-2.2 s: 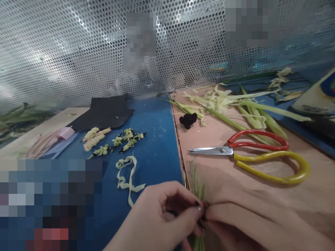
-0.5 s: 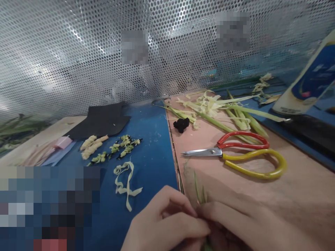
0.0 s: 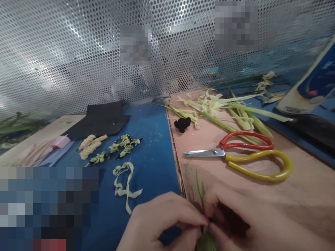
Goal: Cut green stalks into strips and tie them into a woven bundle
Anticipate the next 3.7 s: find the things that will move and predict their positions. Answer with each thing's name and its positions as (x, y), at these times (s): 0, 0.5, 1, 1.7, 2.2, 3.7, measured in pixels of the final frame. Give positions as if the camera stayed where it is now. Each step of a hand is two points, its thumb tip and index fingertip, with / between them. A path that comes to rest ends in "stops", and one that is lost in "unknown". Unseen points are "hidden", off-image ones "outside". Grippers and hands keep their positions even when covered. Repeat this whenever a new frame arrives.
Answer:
bundle of green stalk strips with black tie: (206, 231) (202, 221) (203, 221) (206, 222) (204, 215) (204, 213)
left hand: (188, 225)/(207, 233) (196, 208)/(195, 211) (202, 216)/(196, 211) (205, 217)/(199, 225) (201, 213)/(196, 216) (199, 207)/(198, 210)
right hand: (220, 222)/(214, 226) (209, 212)/(205, 222) (212, 209)/(200, 216) (214, 206)/(197, 211) (212, 206)/(195, 206) (209, 202)/(207, 212)

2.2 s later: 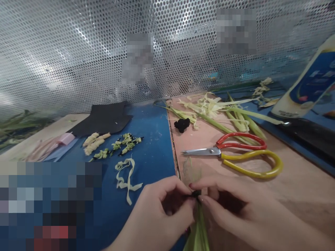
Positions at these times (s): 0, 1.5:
right hand: (205, 197)/(191, 196) (203, 194)/(202, 203)

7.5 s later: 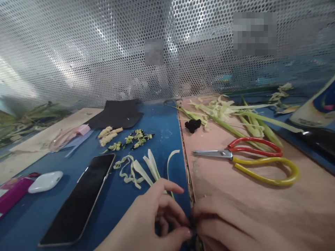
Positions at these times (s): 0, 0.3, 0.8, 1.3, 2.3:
bundle of green stalk strips with black tie: (186, 222) (186, 226) (191, 235) (189, 236) (189, 241)
left hand: (190, 235)/(185, 198) (189, 237)/(184, 200) (193, 248)/(181, 207) (191, 243)/(185, 207) outside/(192, 215)
right hand: (209, 233)/(197, 235) (204, 236)/(199, 247) (208, 249)/outside (215, 250)/outside (215, 247)/outside

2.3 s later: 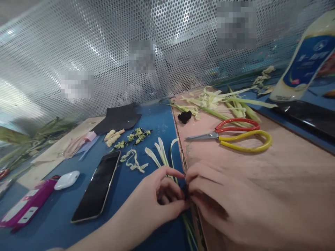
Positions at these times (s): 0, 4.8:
bundle of green stalk strips with black tie: (181, 197) (176, 174)
left hand: (189, 205)/(184, 182) (182, 174)/(175, 171)

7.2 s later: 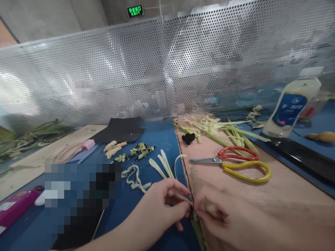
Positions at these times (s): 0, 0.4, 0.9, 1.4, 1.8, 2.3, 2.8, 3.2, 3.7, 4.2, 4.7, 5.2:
right hand: (202, 209)/(199, 215) (201, 210)/(206, 222) (200, 204)/(197, 209) (199, 210)/(199, 221) (198, 205)/(198, 215) (198, 211)/(198, 211) (202, 210)/(200, 218) (200, 223)/(204, 235) (196, 206)/(202, 216) (192, 212)/(194, 221) (191, 207)/(192, 216) (189, 210)/(193, 217)

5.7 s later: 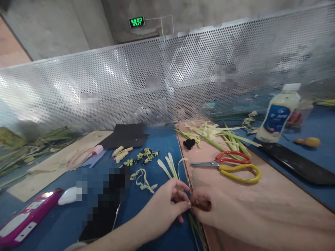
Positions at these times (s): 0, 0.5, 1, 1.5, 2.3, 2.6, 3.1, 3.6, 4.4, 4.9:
left hand: (189, 206)/(188, 193) (192, 204)/(188, 190) (185, 187)/(187, 191) (190, 205)/(193, 209) (188, 211)/(193, 215) (185, 212)/(191, 214) (185, 210)/(191, 214) (184, 202)/(189, 202) (187, 222)/(180, 215) (186, 214)/(184, 212)
right hand: (192, 208)/(193, 213) (191, 209)/(193, 212) (196, 208)/(195, 209) (207, 208)/(205, 218) (202, 209)/(202, 224) (197, 210)/(191, 216) (197, 215)/(197, 227) (195, 212)/(189, 218) (193, 206)/(192, 211) (196, 200)/(191, 207)

